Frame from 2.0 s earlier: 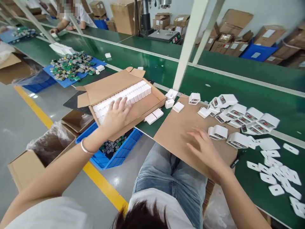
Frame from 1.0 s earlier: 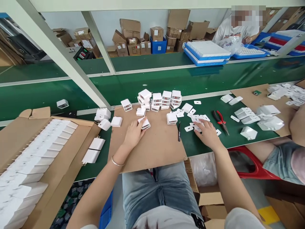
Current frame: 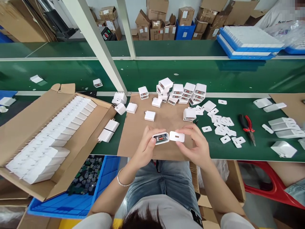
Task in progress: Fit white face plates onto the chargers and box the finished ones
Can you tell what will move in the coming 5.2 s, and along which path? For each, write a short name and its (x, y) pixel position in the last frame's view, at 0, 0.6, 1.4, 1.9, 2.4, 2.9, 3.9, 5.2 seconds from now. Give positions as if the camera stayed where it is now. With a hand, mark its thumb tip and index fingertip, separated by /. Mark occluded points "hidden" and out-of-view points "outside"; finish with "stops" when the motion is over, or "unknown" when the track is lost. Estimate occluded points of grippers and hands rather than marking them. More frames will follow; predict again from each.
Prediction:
white charger shell: (161, 138) (156, 136) (141, 134) (148, 134) (141, 131) (128, 122) (128, 122) (141, 132)
green circuit board: (161, 138) (156, 136) (137, 141) (157, 134) (162, 134) (155, 138) hidden hidden
white face plate: (177, 136) (171, 130) stops
left hand: (153, 139)/(164, 131) (159, 140)/(159, 133) (146, 134)/(143, 129) (150, 132)/(150, 128) (144, 129)/(143, 124) (157, 143)/(153, 129) (25, 33)/(21, 30) (142, 140)/(132, 127)
right hand: (178, 140)/(177, 133) (173, 133)/(171, 128) (173, 133)/(171, 128) (165, 140)/(166, 125) (162, 138)/(162, 131) (157, 141)/(156, 133) (163, 140)/(161, 139) (165, 136)/(167, 143)

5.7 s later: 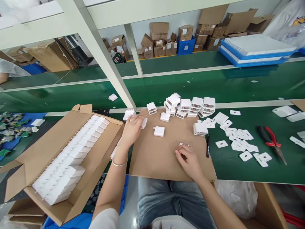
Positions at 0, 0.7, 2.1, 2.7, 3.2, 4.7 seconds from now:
white charger: (163, 99) (180, 94) (171, 159) (170, 167) (180, 159) (182, 146)
white face plate: (183, 145) (183, 145) (183, 145) (185, 145) (188, 158) (179, 153)
left hand: (139, 126)/(147, 119) (142, 123)/(145, 118) (180, 155)/(165, 141) (179, 157)/(165, 150) (181, 161)/(175, 146) (176, 151)/(179, 142)
right hand: (177, 151)/(180, 158) (180, 90)/(182, 90) (189, 144)/(183, 135) (187, 149)/(186, 145) (190, 163)/(189, 153) (179, 151)/(178, 142)

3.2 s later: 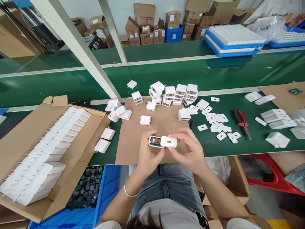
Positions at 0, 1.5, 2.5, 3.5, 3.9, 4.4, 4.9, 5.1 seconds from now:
white charger: (145, 120) (145, 120) (145, 120) (145, 120) (145, 120) (147, 121) (151, 127) (152, 133)
white charger: (156, 141) (162, 133) (161, 138) (153, 137) (135, 133) (132, 133) stops
white face plate: (169, 142) (163, 139) (163, 142) (153, 141) hidden hidden hidden hidden
white face plate: (203, 127) (203, 127) (203, 127) (203, 127) (203, 127) (205, 135) (175, 136) (175, 137)
left hand: (163, 146)/(156, 132) (159, 138)/(162, 129) (161, 143)/(164, 136) (151, 141)/(151, 133) (135, 139)/(132, 130) (146, 124)/(150, 113) (153, 134)/(150, 122) (155, 138)/(149, 127)
right hand: (170, 146)/(169, 137) (162, 138)/(161, 130) (161, 138)/(160, 136) (164, 139)/(164, 130) (207, 132)/(202, 126) (203, 136)/(207, 136) (175, 140)/(174, 134) (175, 139)/(174, 135)

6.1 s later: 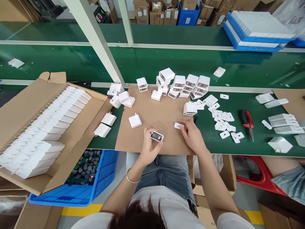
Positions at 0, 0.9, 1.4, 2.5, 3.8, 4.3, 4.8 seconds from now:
white charger: (157, 136) (157, 141) (163, 140) (164, 140) (164, 141) (164, 147) (167, 144)
white face plate: (179, 126) (157, 142) (163, 143) (165, 141) (164, 145) (165, 156) (169, 149)
left hand: (161, 141)/(158, 133) (153, 139)/(157, 135) (161, 141)/(163, 138) (162, 139)/(169, 135) (162, 145)/(169, 138) (162, 158)/(170, 145) (165, 151)/(171, 139)
right hand: (179, 128)/(177, 126) (160, 145)/(156, 134) (163, 141)/(162, 137) (168, 135)/(164, 136) (169, 142)/(163, 136) (170, 156)/(164, 140) (175, 144)/(165, 138)

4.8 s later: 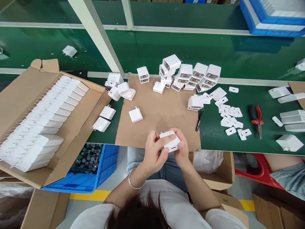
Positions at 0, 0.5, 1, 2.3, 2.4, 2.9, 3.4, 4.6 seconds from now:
white charger: (170, 141) (168, 137) (171, 136) (165, 128) (165, 128) (165, 130) (141, 117) (55, 126)
white face plate: (173, 148) (169, 140) hidden hidden hidden hidden hidden hidden
left hand: (167, 149)/(175, 136) (164, 140)/(171, 131) (173, 147)/(168, 132) (161, 136)/(157, 116) (162, 133)/(160, 118) (164, 134)/(164, 125) (142, 125)/(138, 113) (61, 130)/(50, 116)
right hand: (179, 142)/(167, 134) (174, 137)/(168, 133) (170, 144)/(169, 128) (164, 135)/(167, 123) (164, 135)/(166, 123) (166, 134)/(165, 126) (161, 135)/(161, 123) (153, 131)/(151, 127)

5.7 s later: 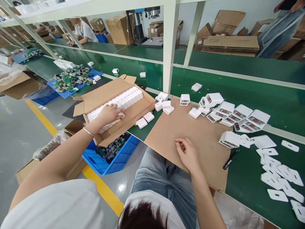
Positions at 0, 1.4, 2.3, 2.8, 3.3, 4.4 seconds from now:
white charger: (196, 87) (196, 87) outside (199, 123) hidden (198, 151)
white face plate: (277, 195) (277, 195) (277, 195) (277, 195) (249, 163) (232, 160)
left hand: (123, 116)/(121, 114) (214, 76)/(214, 70) (242, 64)/(248, 57) (190, 123)/(187, 114) unknown
right hand: (178, 143)/(175, 142) (237, 167)/(235, 165) (232, 163)/(229, 162) (256, 178)/(266, 173) (242, 163)/(243, 157) (227, 165)/(239, 163)

